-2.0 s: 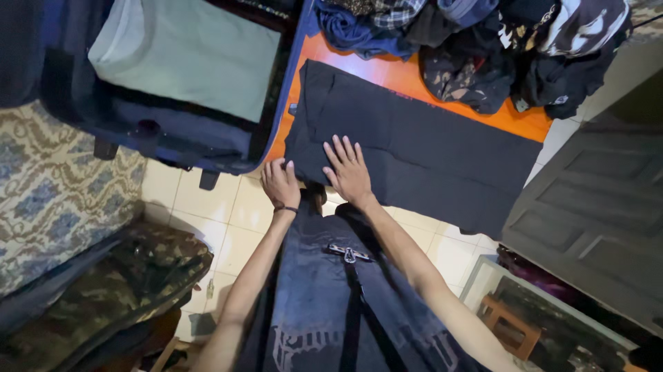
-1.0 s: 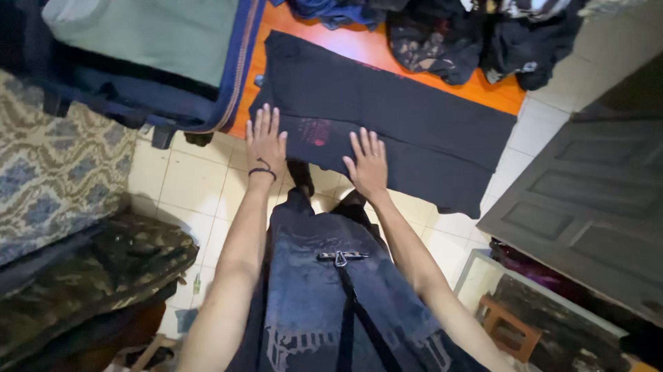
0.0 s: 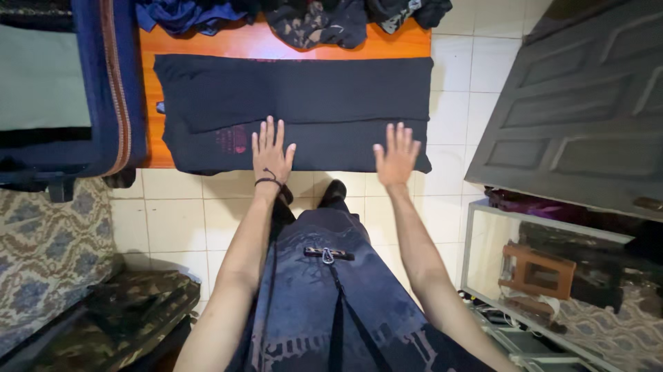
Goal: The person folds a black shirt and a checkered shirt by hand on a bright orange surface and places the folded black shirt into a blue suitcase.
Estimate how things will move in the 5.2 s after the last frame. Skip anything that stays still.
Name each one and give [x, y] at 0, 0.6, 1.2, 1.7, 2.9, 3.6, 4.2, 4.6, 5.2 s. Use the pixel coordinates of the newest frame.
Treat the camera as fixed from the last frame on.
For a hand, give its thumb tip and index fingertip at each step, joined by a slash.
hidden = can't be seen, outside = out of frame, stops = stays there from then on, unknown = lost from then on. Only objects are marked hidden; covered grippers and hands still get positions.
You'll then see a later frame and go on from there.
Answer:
black shirt with red print: [296, 114] [287, 115] [294, 115] [294, 115] [289, 112] [288, 108] [290, 110] [289, 103] [299, 97]
left hand: [293, 145]/[278, 120] [289, 145]/[275, 120] [310, 145]/[300, 119] [321, 146]/[313, 120] [215, 174]/[211, 167] [204, 125]/[203, 114] [221, 169]/[218, 165] [199, 120]/[200, 117] [204, 63]/[203, 66]
right hand: [377, 145]/[393, 124] [425, 140]/[423, 147] [354, 147]/[361, 125] [420, 140]/[438, 131] [359, 166]/[363, 158] [364, 133]/[371, 119] [387, 166]/[384, 160] [422, 128]/[416, 122] [429, 80]/[423, 75]

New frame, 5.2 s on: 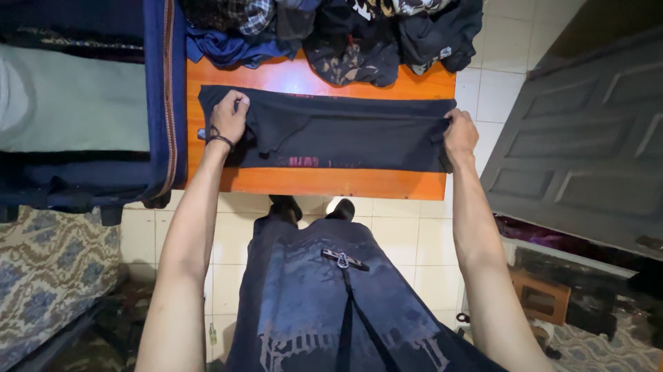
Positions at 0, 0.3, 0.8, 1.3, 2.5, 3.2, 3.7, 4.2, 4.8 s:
black shirt with red print: [329, 131] [329, 126] [334, 131] [326, 136] [319, 141] [327, 145] [321, 141] stops
left hand: [246, 99]/[243, 100] [265, 98]/[258, 84] [330, 145]/[330, 120] [323, 147]/[322, 122] [370, 150]/[373, 130] [396, 169]/[397, 143] [394, 166]/[393, 140] [369, 151]/[363, 127] [366, 151]/[359, 127]
right hand: [453, 122]/[448, 117] [441, 117]/[451, 104] [439, 143]/[452, 135] [475, 124]/[473, 123] [452, 161]/[460, 160] [468, 172]/[461, 167] [455, 162]/[465, 153] [374, 146]/[379, 122] [377, 144]/[384, 118]

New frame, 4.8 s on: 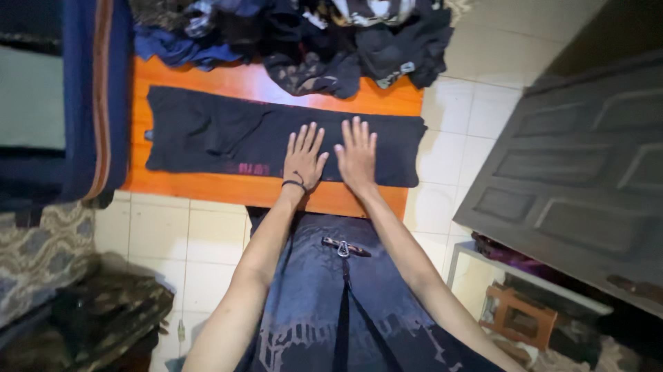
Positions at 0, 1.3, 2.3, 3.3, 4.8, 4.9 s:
left hand: [326, 154]/[320, 129] [195, 120]/[173, 106] [241, 152]/[231, 125] [281, 143]/[276, 116] [334, 180]/[333, 148] [328, 177]/[327, 148]
right hand: [338, 148]/[347, 123] [307, 152]/[316, 129] [276, 151]/[284, 127] [311, 149]/[319, 124] [351, 162]/[363, 138] [369, 160]/[383, 138]

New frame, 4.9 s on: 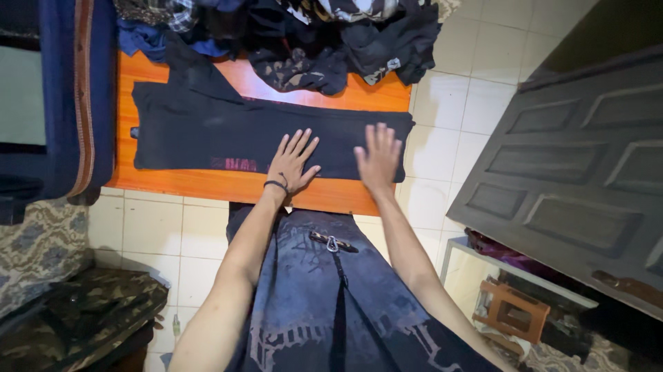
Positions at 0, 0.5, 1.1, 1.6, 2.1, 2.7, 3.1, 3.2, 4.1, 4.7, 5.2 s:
black shirt with red print: [271, 135] [271, 135] [271, 135] [271, 135] [271, 135] [275, 122] [276, 124] [272, 123] [281, 134] [292, 133] [292, 133]
left hand: [318, 167]/[316, 138] [251, 136]/[231, 115] [213, 142]/[185, 120] [208, 125]/[192, 102] [211, 114]/[187, 89] [219, 62]/[228, 35] [217, 57]/[217, 44] [211, 60]/[210, 41] [217, 130]/[214, 107] [223, 117]/[209, 93] [221, 119]/[205, 93]
right hand: [358, 149]/[371, 127] [330, 139]/[340, 115] [340, 154]/[355, 132] [312, 133]/[327, 109] [312, 128]/[329, 108] [235, 80]/[240, 69] [265, 69]/[268, 66] [269, 73]/[269, 64] [237, 135]/[232, 114] [237, 124]/[248, 96] [306, 140]/[316, 116]

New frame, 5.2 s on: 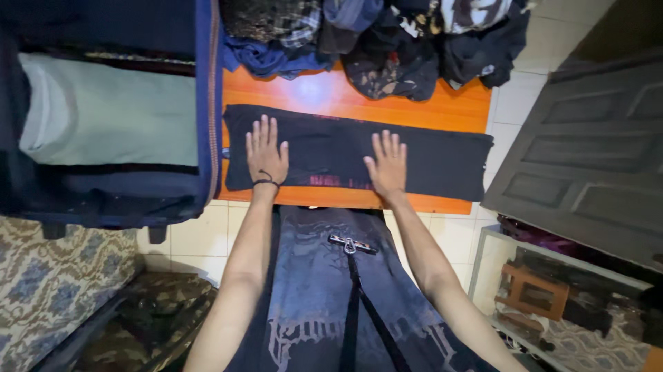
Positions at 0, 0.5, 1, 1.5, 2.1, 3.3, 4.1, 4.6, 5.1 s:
black shirt with red print: [354, 154] [353, 158] [362, 164] [357, 169] [342, 163] [326, 155] [327, 157] [361, 161] [348, 158]
left hand: [285, 143]/[271, 118] [322, 149]/[312, 122] [449, 194]/[454, 180] [457, 161]/[453, 170] [427, 165]/[428, 155] [398, 137]/[395, 123] [421, 180]/[423, 154] [458, 177]/[458, 161] [410, 159]/[411, 149]
right hand: [367, 159]/[377, 135] [475, 165]/[489, 164] [479, 171]/[485, 170] [472, 175]/[481, 167] [459, 180]/[459, 168] [417, 174]/[430, 151] [432, 164]/[437, 164] [466, 164]/[475, 162] [415, 170]/[412, 157]

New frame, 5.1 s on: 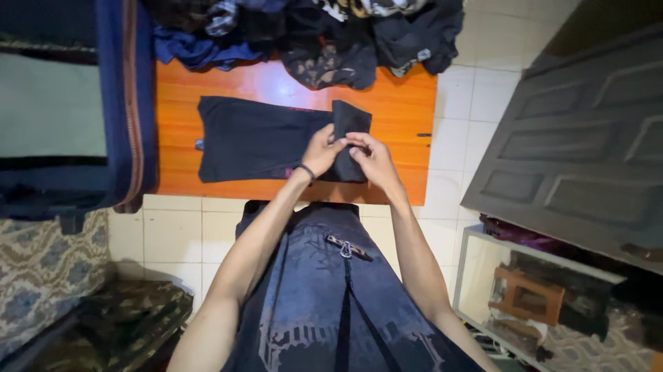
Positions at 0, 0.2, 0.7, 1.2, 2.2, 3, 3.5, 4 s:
black shirt with red print: [285, 141] [272, 139] [260, 141] [255, 140] [274, 138] [280, 137] stops
left hand: [346, 139]/[348, 130] [284, 137]/[287, 131] [213, 127]/[210, 125] [202, 122]/[188, 114] [241, 142]/[228, 122] [270, 140]/[253, 114] [236, 138]/[213, 118] [265, 117]/[249, 93]
right hand: [352, 150]/[348, 137] [323, 142]/[322, 133] [287, 144]/[299, 123] [298, 141]/[315, 124] [312, 135]/[325, 120] [321, 128]/[335, 106] [285, 138]/[290, 112] [312, 128]/[323, 104]

